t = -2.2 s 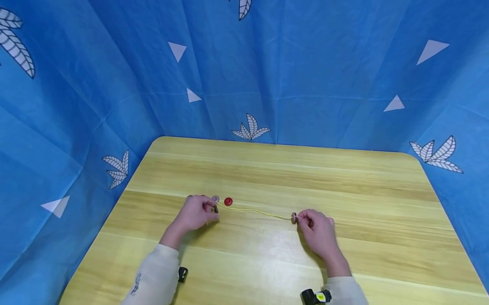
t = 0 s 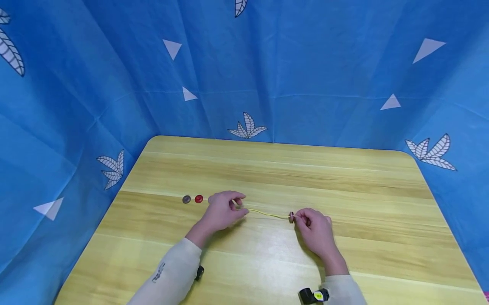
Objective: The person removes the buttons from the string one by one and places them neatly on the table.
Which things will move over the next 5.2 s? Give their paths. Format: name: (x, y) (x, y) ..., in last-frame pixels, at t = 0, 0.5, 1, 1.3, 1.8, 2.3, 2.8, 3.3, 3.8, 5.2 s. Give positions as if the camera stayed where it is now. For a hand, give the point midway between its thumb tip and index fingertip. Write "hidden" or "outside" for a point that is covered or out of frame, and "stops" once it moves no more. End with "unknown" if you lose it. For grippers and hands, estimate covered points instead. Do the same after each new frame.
pale pink button: (290, 217) (291, 217) (291, 217) (291, 217) (290, 217) (292, 216) (292, 215) (291, 215) (286, 214) (277, 212)
yellow string: (255, 211) (246, 209) (245, 210) (246, 210) (248, 210) (249, 211) (248, 210) (248, 210) (248, 209) (283, 214)
left hand: (249, 204) (280, 210) (287, 215) (289, 218) (290, 219) (295, 218) (295, 216) (294, 216) (289, 215) (280, 213)

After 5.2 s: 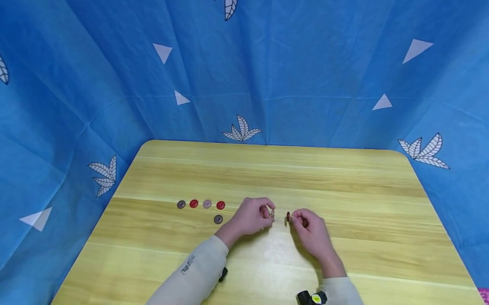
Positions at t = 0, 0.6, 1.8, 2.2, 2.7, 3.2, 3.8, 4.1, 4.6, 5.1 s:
pale pink button: (273, 214) (267, 212) (254, 208) (247, 207) (239, 205) (228, 206) (216, 206) (209, 206) (201, 207) (200, 214)
yellow string: (278, 216) (273, 214) (263, 210) (260, 209) (256, 209) (251, 210) (250, 211) (248, 212) (249, 216) (250, 216)
left hand: (276, 215) (269, 213) (257, 209) (251, 207) (243, 205) (232, 207) (219, 206) (214, 207) (207, 207) (205, 215)

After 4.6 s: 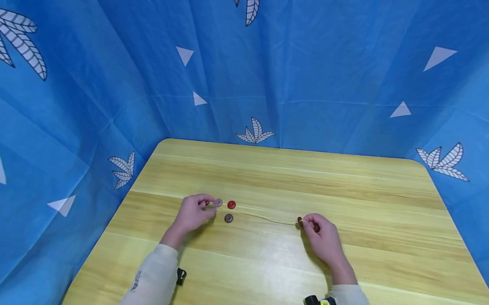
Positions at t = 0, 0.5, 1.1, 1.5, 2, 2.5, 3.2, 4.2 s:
yellow string: (260, 217) (261, 217) (261, 217) (261, 217) (277, 222) (252, 214) stops
left hand: (218, 206) (217, 213) (221, 215) (233, 207) (273, 213) (293, 223) (296, 217) (300, 219)

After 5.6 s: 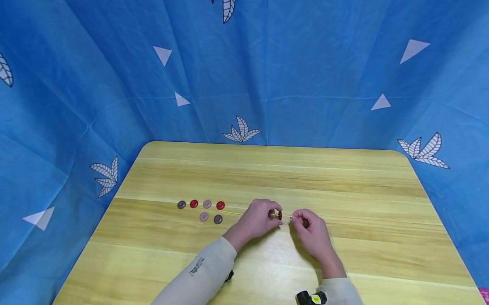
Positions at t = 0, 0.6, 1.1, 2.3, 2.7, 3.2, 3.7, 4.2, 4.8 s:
dark red button: (280, 215) (276, 214) (268, 211) (243, 203) (236, 202) (224, 201) (215, 200) (207, 201) (196, 206)
yellow string: (244, 213) (270, 215) (274, 213) (257, 207) (255, 206) (254, 208) (253, 209) (251, 209) (250, 214)
left hand: (284, 217) (279, 216) (272, 212) (248, 203) (240, 202) (229, 202) (220, 201) (212, 202) (202, 208)

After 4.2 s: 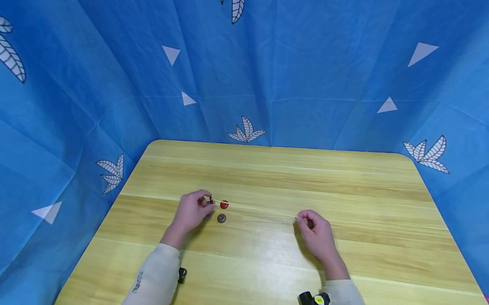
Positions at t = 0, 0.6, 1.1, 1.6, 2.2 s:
dark red button: (211, 199) (201, 205) (195, 213) stops
left hand: (216, 201) (206, 206) (200, 213) stops

